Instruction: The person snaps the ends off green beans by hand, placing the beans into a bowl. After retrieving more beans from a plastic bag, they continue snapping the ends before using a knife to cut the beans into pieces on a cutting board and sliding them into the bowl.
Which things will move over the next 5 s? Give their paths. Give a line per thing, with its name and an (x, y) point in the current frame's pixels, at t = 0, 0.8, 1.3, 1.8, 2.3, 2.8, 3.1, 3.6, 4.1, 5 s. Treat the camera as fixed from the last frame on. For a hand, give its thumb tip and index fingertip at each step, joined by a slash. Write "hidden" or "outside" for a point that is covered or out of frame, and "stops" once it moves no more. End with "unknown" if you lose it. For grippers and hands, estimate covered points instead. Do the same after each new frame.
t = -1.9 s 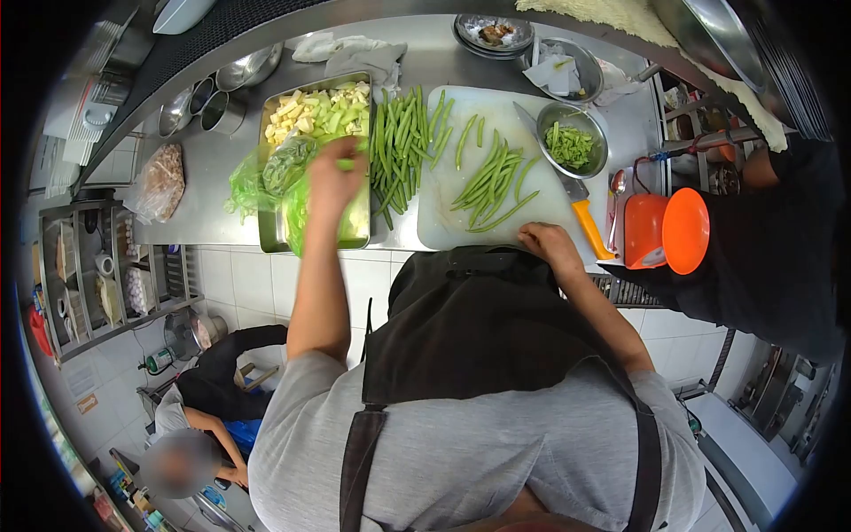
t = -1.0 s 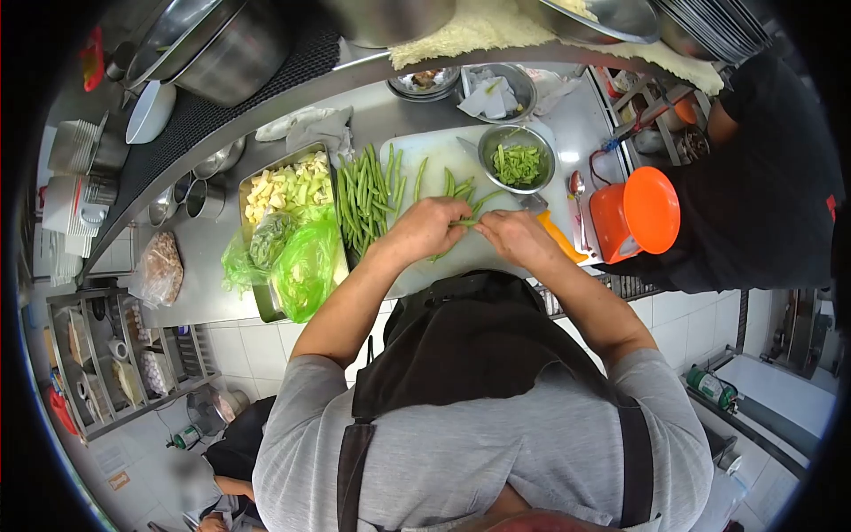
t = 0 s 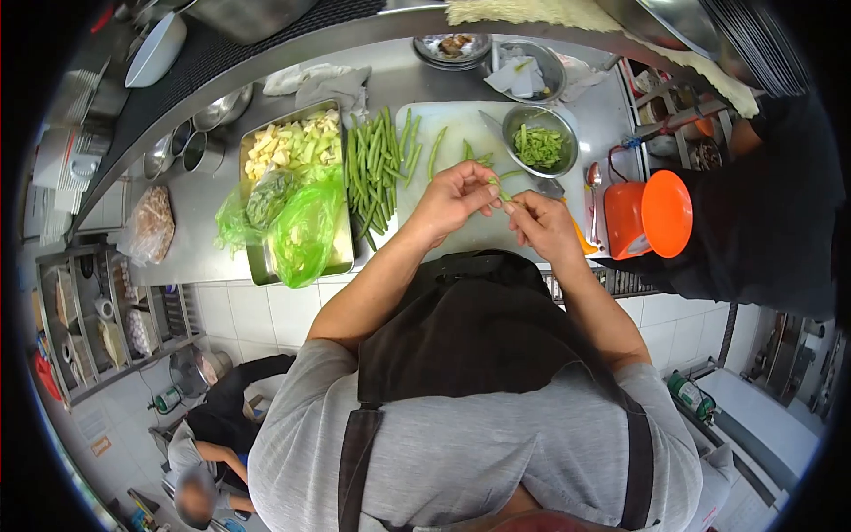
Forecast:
green bean: (435, 150) (435, 150) (439, 138) (462, 157) (501, 190) (523, 222) (455, 125) (489, 140) (491, 183) (508, 179)
left hand: (495, 187)/(496, 181) (401, 149)/(394, 147) (437, 159)/(436, 156) (475, 167)/(463, 163) (484, 197)/(486, 188) (516, 202)/(515, 196) (420, 112)/(423, 113) (450, 133)/(455, 133) (481, 191)/(484, 167) (496, 193)/(498, 182)
right hand: (506, 208)/(507, 217) (540, 157)/(541, 153) (528, 194)/(530, 177) (477, 431)/(548, 404) (521, 194)/(529, 186) (530, 188)/(529, 194) (551, 169)/(553, 161) (523, 167)/(522, 180) (507, 194)/(515, 198) (519, 187)/(519, 193)

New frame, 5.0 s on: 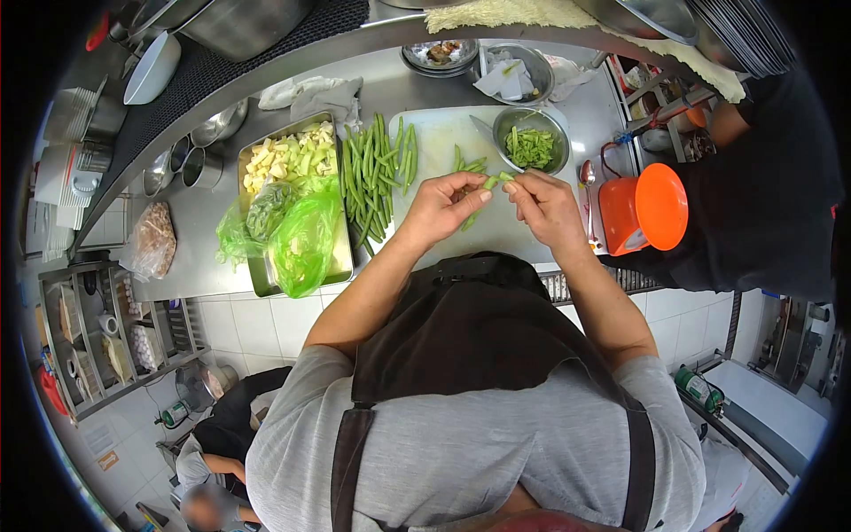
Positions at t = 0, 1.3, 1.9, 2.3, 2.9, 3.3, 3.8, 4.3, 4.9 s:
green bean: hidden (481, 193) (452, 164) (464, 166) (489, 159) (422, 136) hidden hidden hidden
green bean: hidden hidden hidden hidden hidden hidden hidden (471, 155) (481, 178)
left hand: (487, 195)/(489, 184) (473, 198)/(474, 185) (428, 140)/(431, 137) (440, 134)/(445, 130) (446, 163)/(449, 159) (429, 172)/(426, 170) (443, 162)/(439, 153) (462, 164)/(460, 159) (481, 188)/(479, 179)
right hand: (509, 188)/(510, 193) (494, 195)/(501, 190) (517, 176)/(516, 183) (508, 193)/(506, 189) (531, 158)/(525, 161) (486, 200)/(491, 193) (545, 153)/(548, 142) (511, 174)/(512, 160) (493, 182)/(502, 186)

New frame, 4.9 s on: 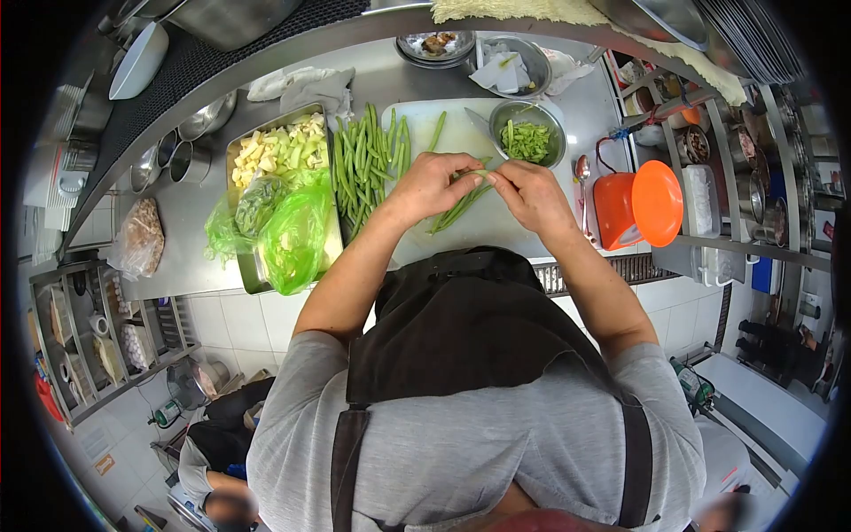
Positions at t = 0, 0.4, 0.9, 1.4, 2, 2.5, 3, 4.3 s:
green bean: (479, 173) (431, 136) (459, 138) (505, 159) (423, 142) stops
green bean: hidden hidden hidden hidden hidden (475, 173) (491, 181) (484, 174)
left hand: (478, 184)/(476, 174) (406, 115)/(414, 113) (437, 114)/(446, 112) (472, 178)/(474, 176) (413, 157)/(408, 148) (461, 181)/(458, 173) (487, 180)/(485, 177) (493, 191)/(496, 183)
right hand: (492, 178)/(500, 181) (535, 160)/(538, 164) (489, 176)/(493, 164) (536, 131)/(528, 140) (546, 126)/(550, 126) (510, 175)/(511, 169) (503, 165)/(509, 169) (506, 163)/(508, 178)

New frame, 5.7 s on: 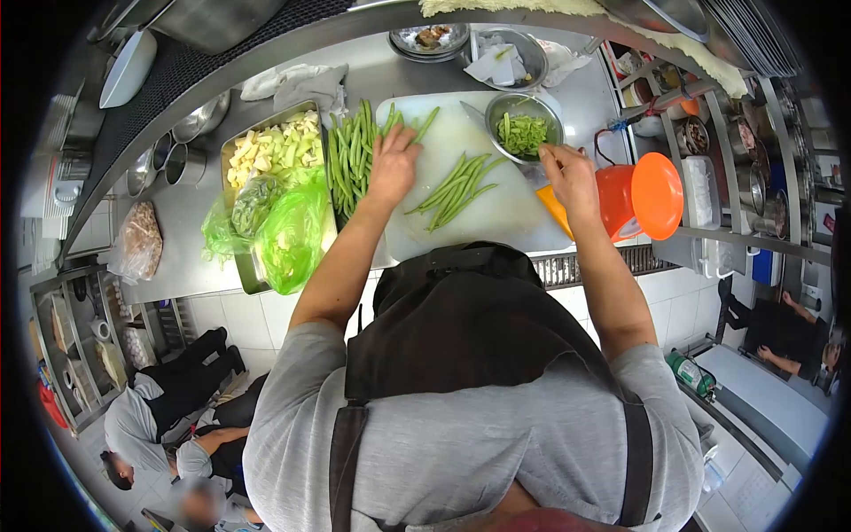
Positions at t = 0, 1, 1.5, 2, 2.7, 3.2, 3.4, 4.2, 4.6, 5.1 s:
green bean: hidden (487, 178) (420, 125) (459, 128) (477, 138) (419, 111) hidden hidden hidden hidden
green bean: hidden hidden hidden hidden hidden hidden hidden (473, 178) (504, 168) (458, 148)
left hand: (414, 160)/(420, 149) (481, 188)/(478, 179) (385, 110)/(380, 111) (428, 119)/(424, 116) (439, 149)/(439, 152) (413, 143)/(409, 147) (389, 155)/(378, 151) (458, 183)/(464, 174) (495, 175)/(496, 167) (435, 117)/(438, 112)
right hand: (545, 153)/(543, 145) (494, 182)/(500, 183) (546, 148)/(550, 142) (496, 159)/(499, 160) (502, 147)/(502, 149) (503, 158)/(503, 156) (542, 118)/(541, 116) (485, 194)/(497, 192) (522, 178)/(521, 180) (528, 180)/(517, 176)

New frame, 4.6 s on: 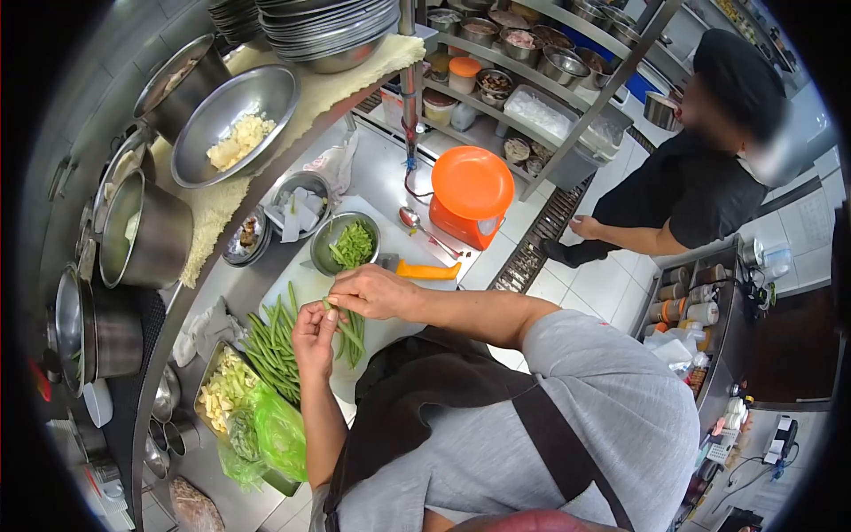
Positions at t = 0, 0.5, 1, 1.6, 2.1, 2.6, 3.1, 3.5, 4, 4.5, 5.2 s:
green bean: (327, 305) (297, 317) (311, 313) (303, 295) hidden hidden hidden hidden hidden hidden hidden
green bean: hidden hidden hidden hidden hidden (342, 310) (347, 326) (285, 308) (311, 286) (270, 322) hidden
left hand: (329, 312)/(328, 305) (267, 312)/(267, 307) (286, 303)/(287, 296) (326, 313)/(326, 311) (314, 323)/(306, 316) (340, 317)/(334, 312) (326, 307)/(322, 303) (249, 321)/(246, 323) (300, 317)/(304, 317) (294, 326)/(294, 329) (347, 316)/(342, 315)
right hand: (335, 304)/(341, 302) (357, 289)/(353, 292) (345, 335)/(351, 341) (338, 299)/(340, 297) (345, 251)/(341, 242) (347, 309)/(347, 301) (326, 301)/(331, 300) (347, 278)/(349, 268) (326, 264)/(330, 271) (341, 279)/(345, 274) (361, 298)/(357, 287)

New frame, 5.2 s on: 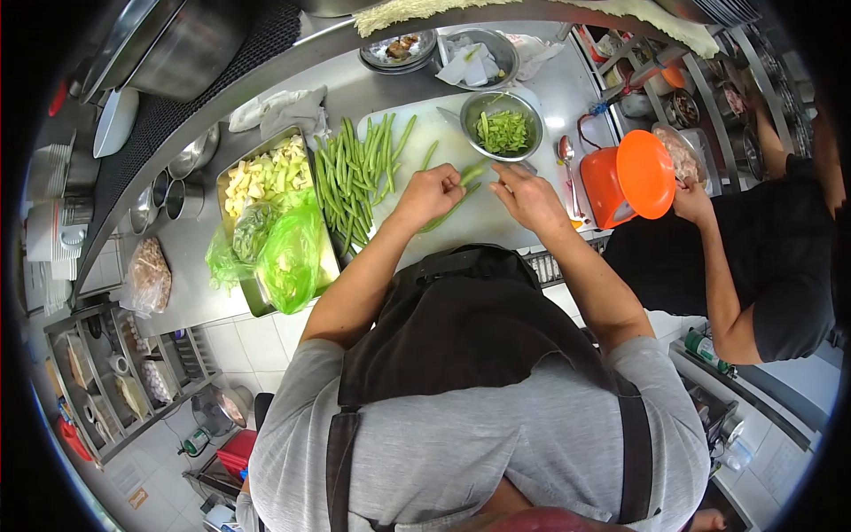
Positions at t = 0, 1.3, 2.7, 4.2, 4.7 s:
green bean: (471, 176) (423, 140) hidden hidden hidden
green bean: hidden hidden hidden (443, 149) (474, 156)
left hand: (459, 189)/(453, 184) (396, 126)/(392, 128) (440, 184)/(439, 177) (406, 133)/(400, 136) (469, 191)/(470, 195)
right hand: (495, 184)/(496, 172) (494, 154)/(500, 139) (516, 132)/(515, 122) (475, 170)/(472, 177) (488, 156)/(483, 158)

